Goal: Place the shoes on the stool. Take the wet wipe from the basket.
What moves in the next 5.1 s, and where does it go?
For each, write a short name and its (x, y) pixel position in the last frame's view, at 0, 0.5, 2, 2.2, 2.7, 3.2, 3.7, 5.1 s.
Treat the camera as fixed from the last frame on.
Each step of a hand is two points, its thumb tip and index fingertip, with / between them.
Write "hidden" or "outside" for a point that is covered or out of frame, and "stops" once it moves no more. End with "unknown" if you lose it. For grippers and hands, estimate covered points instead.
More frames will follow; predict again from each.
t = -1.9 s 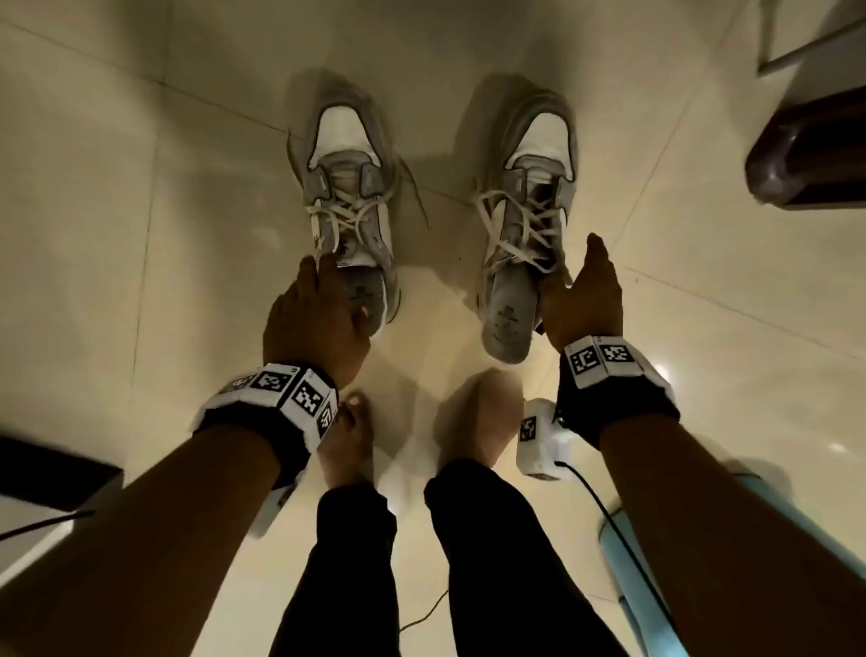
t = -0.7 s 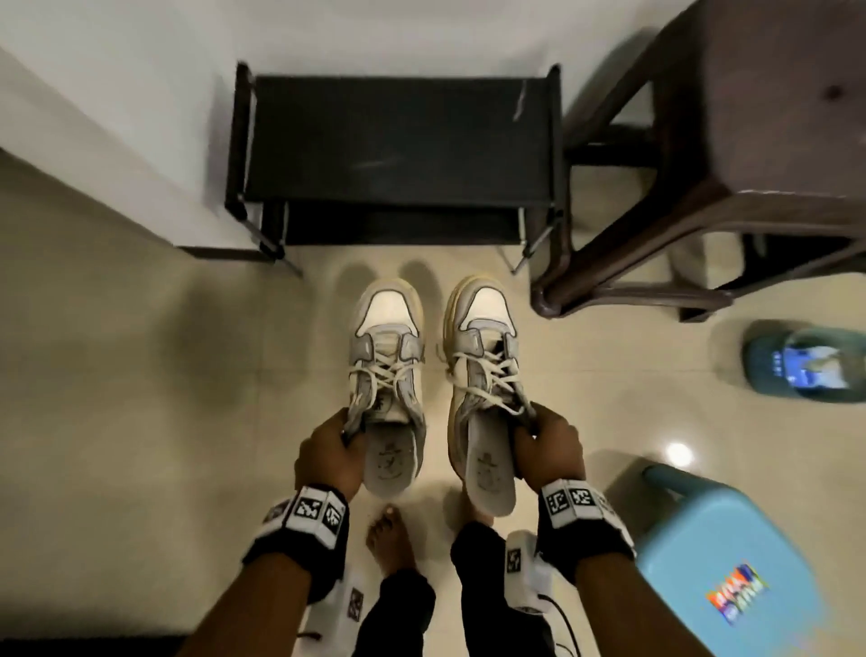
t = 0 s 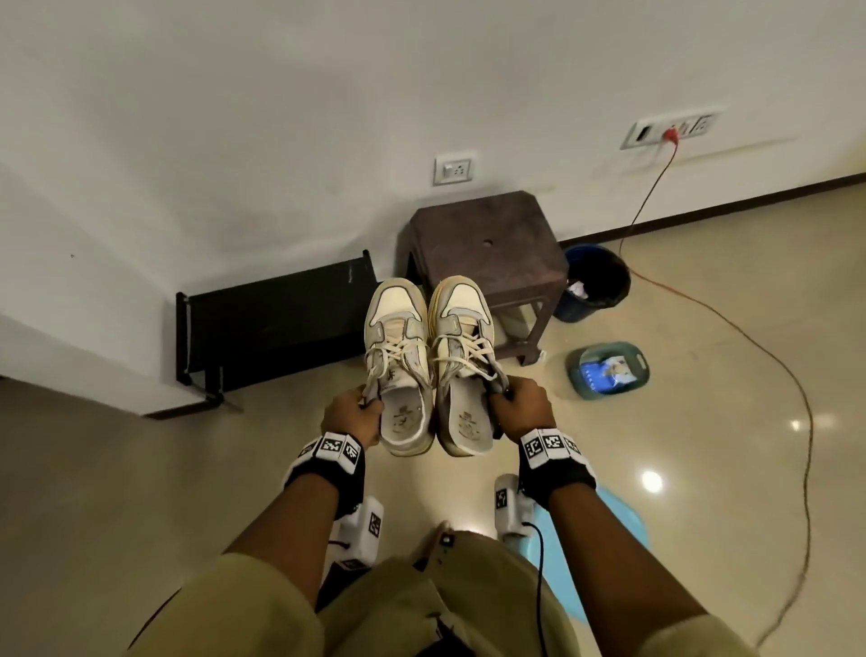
grey and white sneaker: (399, 363) (471, 287) (466, 213) stops
grey and white sneaker: (464, 362) (538, 288) (520, 211) stops
left hand: (388, 400)/(388, 398) (458, 312)/(455, 321) (464, 226)/(457, 232) (466, 231)/(457, 232) (470, 229)/(460, 235) (499, 256)/(493, 272) (566, 286)/(555, 285) (608, 374)/(605, 373)
right hand: (495, 389)/(497, 400) (569, 310)/(565, 319) (544, 216)/(542, 223) (542, 219)/(538, 224) (537, 221)/(537, 225) (551, 238)/(557, 233) (599, 280)/(610, 273) (619, 362)/(619, 363)

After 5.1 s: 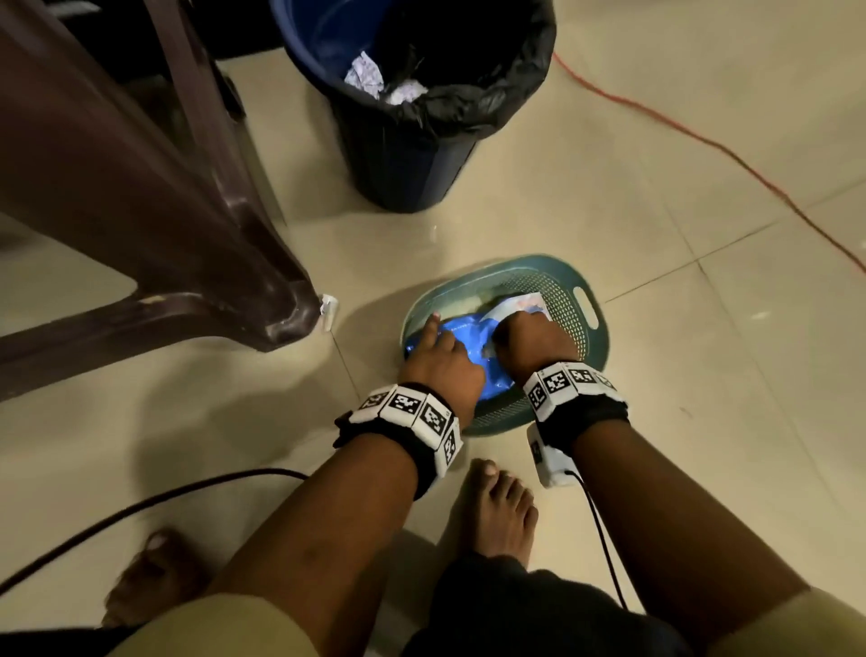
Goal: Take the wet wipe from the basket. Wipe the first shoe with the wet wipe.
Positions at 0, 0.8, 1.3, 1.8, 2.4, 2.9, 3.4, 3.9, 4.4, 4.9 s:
white wet wipe: hidden (488, 341) (506, 333) (511, 294) (232, 39) hidden hidden hidden hidden hidden
left hand: (466, 391)/(463, 380) (453, 393)/(454, 372) (460, 393)/(458, 373) (508, 307)/(485, 317) (131, 92)/(159, 34) unknown
right hand: (503, 343)/(504, 344) (491, 344)/(495, 350) (530, 312)/(528, 325) (521, 289)/(535, 296) unknown

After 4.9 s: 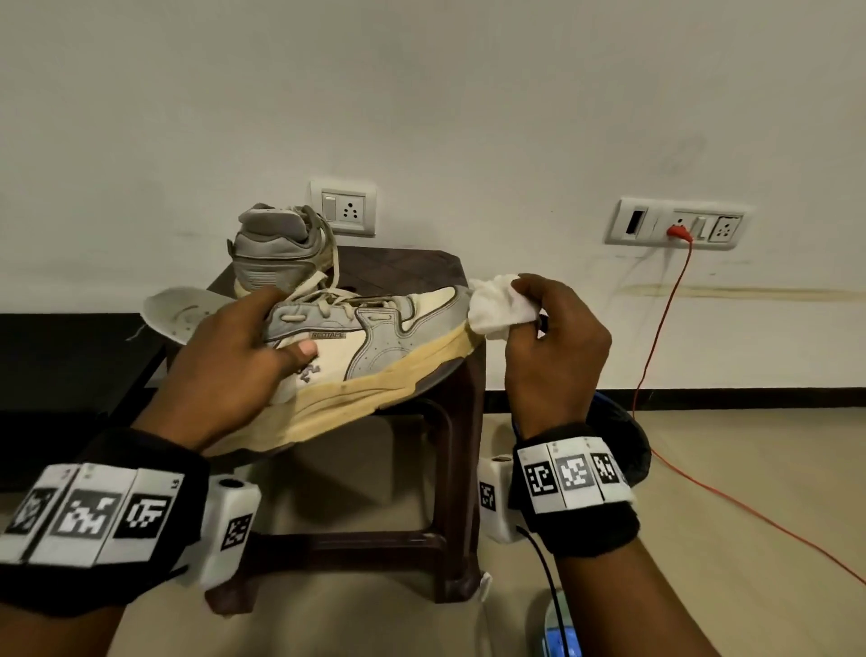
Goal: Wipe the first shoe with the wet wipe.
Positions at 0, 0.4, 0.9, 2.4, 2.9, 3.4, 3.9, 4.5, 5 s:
grey and white sneaker: (345, 362) (358, 372) (371, 374) (405, 369) (407, 369) (412, 366) (418, 370) (423, 363) (432, 349)
white wet wipe: (499, 306) (453, 320) (451, 344) (445, 342) (467, 341) (436, 355) (416, 363) (393, 365) (353, 362)
left hand: (326, 344)/(320, 301) (319, 352)/(307, 309) (317, 358)/(309, 314) (349, 370)/(358, 329) (356, 360)/(372, 322) (363, 364)/(378, 325) (366, 374)/(386, 340) (367, 386)/(393, 354) (348, 388)/(389, 349)
right hand: (523, 309)/(516, 280) (458, 340)/(454, 299) (461, 356)/(457, 321) (448, 350)/(456, 323) (469, 341)/(475, 321) (445, 354)/(450, 330) (416, 370)/(425, 342) (392, 369)/(396, 346) (366, 395)/(355, 359)

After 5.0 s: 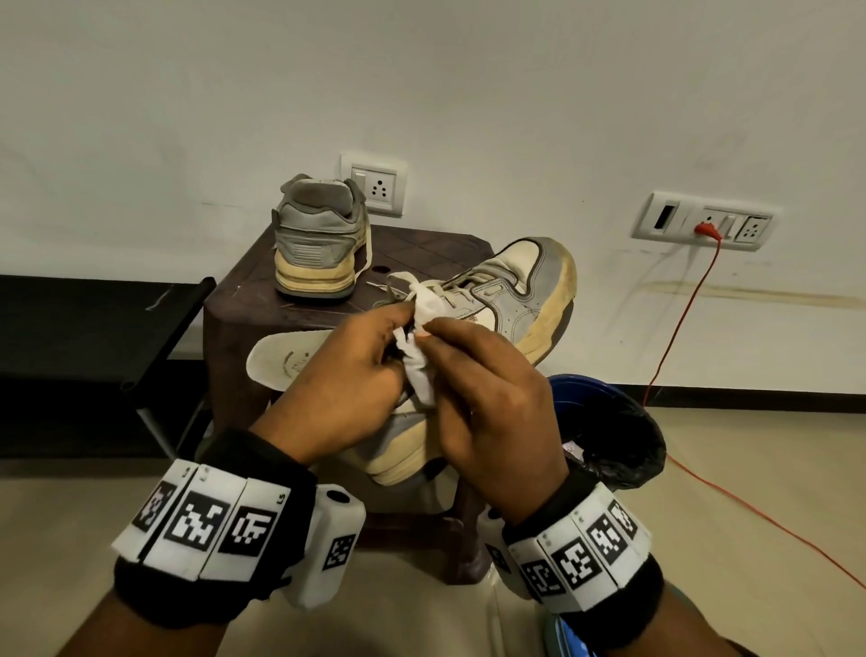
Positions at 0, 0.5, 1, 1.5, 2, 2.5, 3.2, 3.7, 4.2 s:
grey and white sneaker: (467, 332) (464, 347) (469, 328) (464, 328) (461, 323) (462, 324) (451, 318) (461, 313) (486, 323)
white wet wipe: (421, 339) (455, 317) (427, 332) (431, 359) (460, 353) (486, 340) (482, 311) (465, 374) (495, 362)
left hand: (413, 364)/(463, 327) (430, 342)/(435, 327) (418, 337)/(430, 316) (402, 316)/(414, 283) (405, 307)/(414, 281) (417, 306)/(422, 284) (411, 362)/(426, 310) (427, 348)/(442, 290) (437, 386)/(468, 304)
right hand: (433, 373)/(424, 336) (460, 341)/(459, 317) (443, 349)/(440, 331) (443, 378)/(438, 359) (478, 382)/(474, 357) (495, 369)/(487, 342) (489, 324)/(487, 307) (477, 389)/(466, 366) (504, 389)/(488, 356)

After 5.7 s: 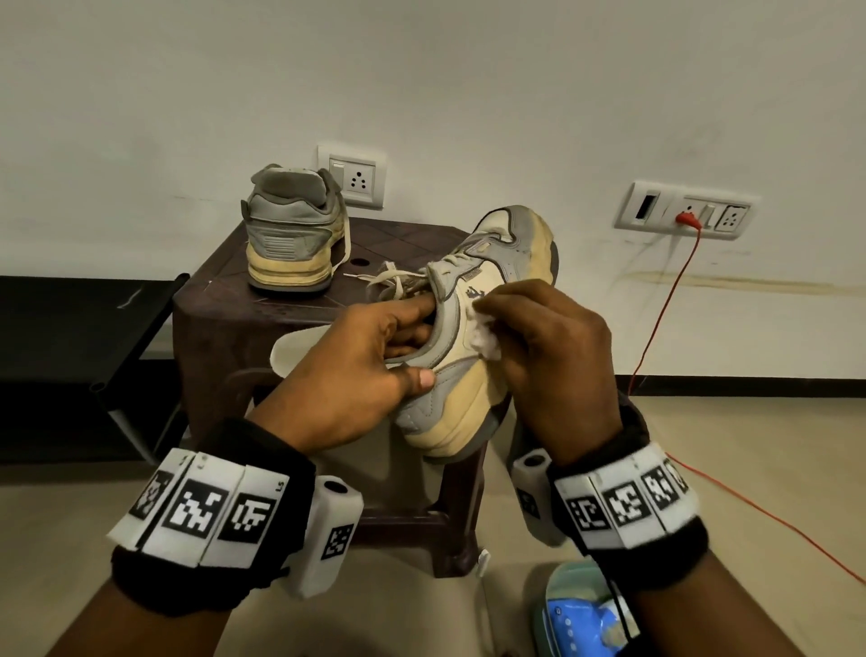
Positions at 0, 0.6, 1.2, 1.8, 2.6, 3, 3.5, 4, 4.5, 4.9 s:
grey and white sneaker: (471, 322) (475, 309) (470, 303) (478, 295) (461, 300) (459, 309) (468, 311) (435, 285) (438, 285) (439, 298)
white wet wipe: (483, 329) (452, 352) (429, 346) (425, 350) (442, 371) (474, 340) (493, 328) (460, 323) (462, 314) (477, 327)
left hand: (434, 377)/(462, 298) (438, 373)/(458, 302) (441, 390)/(466, 300) (440, 371)/(459, 267) (426, 363)/(459, 280) (416, 356)/(442, 275) (433, 353)/(461, 275) (420, 322)/(422, 247) (417, 369)/(426, 263) (438, 365)/(450, 275)
right hand: (482, 331)/(474, 307) (462, 372)/(447, 346) (432, 370)/(420, 353) (429, 374)/(421, 354) (460, 378)/(439, 358) (493, 359)/(469, 338) (510, 341)/(487, 320) (478, 336)/(467, 312) (477, 340)/(462, 315) (486, 333)/(477, 311)

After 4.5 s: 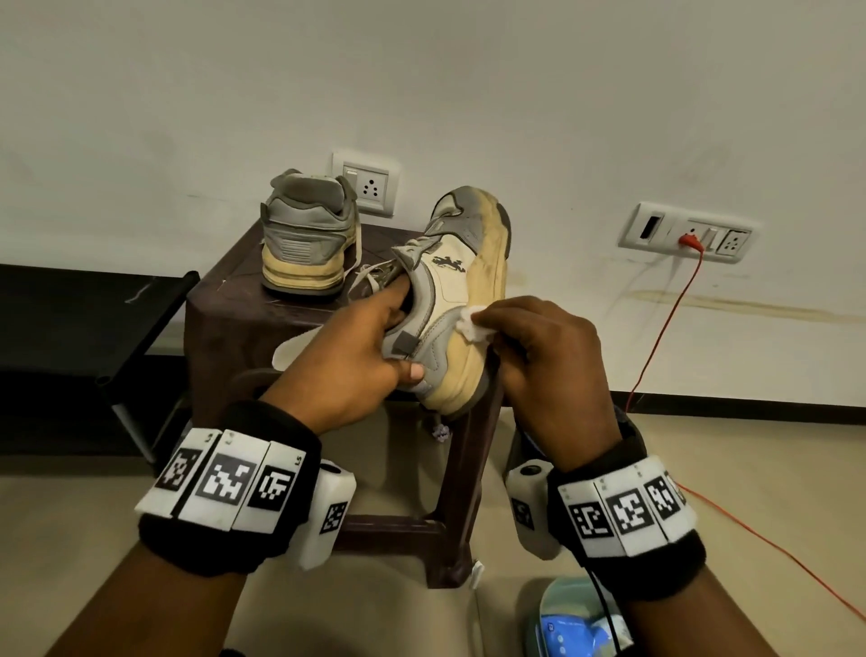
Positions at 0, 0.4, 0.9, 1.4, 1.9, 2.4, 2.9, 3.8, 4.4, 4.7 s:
grey and white sneaker: (449, 295) (452, 307) (459, 303) (458, 288) (453, 291) (458, 308) (460, 297) (465, 309) (457, 291) (493, 298)
white wet wipe: (472, 324) (487, 337) (492, 369) (518, 309) (472, 371) (501, 319) (484, 364) (497, 330) (489, 323) (500, 320)
left hand: (425, 376)/(438, 273) (448, 373)/(463, 286) (456, 355)/(447, 279) (469, 394)/(481, 299) (434, 348)/(461, 270) (445, 365)/(479, 275) (453, 370)/(471, 276) (471, 405)/(511, 330) (473, 380)/(505, 291) (489, 421)/(492, 228)
right hand: (486, 350)/(472, 326) (496, 343)/(488, 322) (508, 386)/(492, 360) (520, 324)/(520, 299) (490, 390)/(480, 365) (524, 337)/(508, 309) (499, 384)/(494, 360) (505, 343)/(489, 316) (511, 334)/(501, 306) (529, 330)/(514, 299)

